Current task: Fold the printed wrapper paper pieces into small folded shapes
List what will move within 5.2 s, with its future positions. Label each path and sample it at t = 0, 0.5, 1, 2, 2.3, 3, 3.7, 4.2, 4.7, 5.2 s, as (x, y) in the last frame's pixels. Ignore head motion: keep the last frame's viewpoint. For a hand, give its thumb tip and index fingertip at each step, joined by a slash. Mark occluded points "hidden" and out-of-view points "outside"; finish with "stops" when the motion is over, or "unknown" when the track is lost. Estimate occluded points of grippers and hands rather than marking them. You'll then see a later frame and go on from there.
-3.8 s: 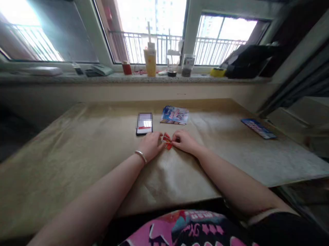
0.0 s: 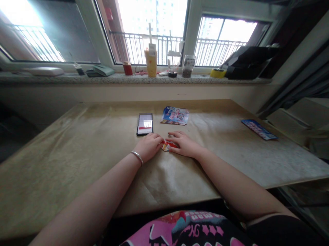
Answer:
left hand: (162, 144)/(163, 143) (161, 145)/(164, 143) (162, 143)/(167, 140) (165, 145)/(167, 146) (168, 152)/(168, 149) (167, 151)/(171, 152) (165, 148)/(166, 150) (164, 147)/(164, 146) (165, 145)/(164, 137) (163, 143)/(164, 140)
right hand: (169, 150)/(166, 140) (170, 149)/(168, 141) (171, 148)/(171, 143) (175, 145)/(173, 146) (173, 148)/(170, 147) (172, 145)/(166, 141) (172, 144)/(175, 144) (170, 147)/(171, 140) (169, 145)/(169, 137) (170, 143)/(172, 141)

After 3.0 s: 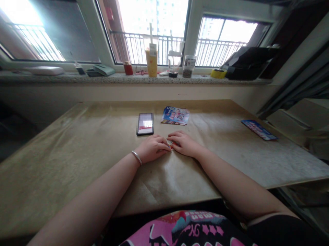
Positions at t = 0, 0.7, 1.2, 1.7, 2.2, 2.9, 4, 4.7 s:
left hand: (167, 151)/(171, 152) (165, 148)/(166, 150) (165, 147)/(165, 146) (165, 145)/(164, 137) (163, 143)/(164, 140) (164, 141)/(163, 143) (163, 143)/(167, 144) (159, 144)/(166, 145)
right hand: (172, 145)/(167, 141) (173, 144)/(175, 144) (170, 147)/(171, 140) (169, 145)/(170, 137) (170, 143)/(172, 141) (171, 142)/(172, 142) (174, 143)/(168, 145) (176, 143)/(171, 145)

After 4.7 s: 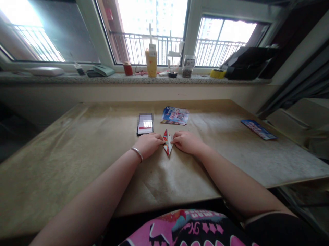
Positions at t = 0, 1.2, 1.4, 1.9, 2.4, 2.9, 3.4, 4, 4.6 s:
left hand: (159, 144)/(166, 145) (164, 147)/(169, 147) (163, 149)/(170, 146) (161, 147)/(167, 144) (162, 149)/(170, 144) (164, 148)/(171, 146) (164, 146)/(168, 145) stops
right hand: (175, 143)/(171, 145) (174, 140)/(169, 135) (173, 141)/(170, 141) (178, 142)/(175, 143) (183, 140)/(181, 142) (177, 141)/(174, 141) (171, 143)/(168, 142) (171, 143)/(167, 141) (168, 143)/(168, 140)

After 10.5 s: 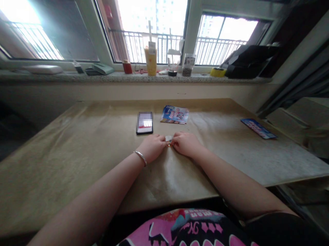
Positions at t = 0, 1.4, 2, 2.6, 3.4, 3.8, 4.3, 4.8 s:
right hand: (174, 143)/(171, 145) (179, 142)/(175, 145) (178, 141)/(175, 144) (175, 141)/(172, 140) (175, 139)/(172, 138) (174, 142)/(172, 144) (171, 146)/(170, 147) (171, 146)/(169, 143)

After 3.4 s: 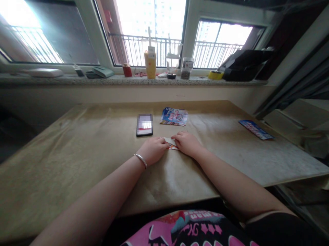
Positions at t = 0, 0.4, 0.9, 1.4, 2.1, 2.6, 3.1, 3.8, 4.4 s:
left hand: (164, 148)/(168, 148) (161, 146)/(163, 148) (166, 153)/(167, 145) (163, 147)/(164, 145) (164, 145)/(161, 146) (164, 146)/(161, 148) (165, 147)/(164, 149) (163, 148)/(169, 148) (159, 149)/(170, 148)
right hand: (175, 140)/(172, 140) (173, 143)/(172, 145) (170, 147)/(170, 148) (170, 147)/(168, 145) (167, 147)/(166, 146) (167, 146)/(167, 146) (169, 145)/(169, 147) (171, 144)/(173, 146) (172, 145)/(174, 147)

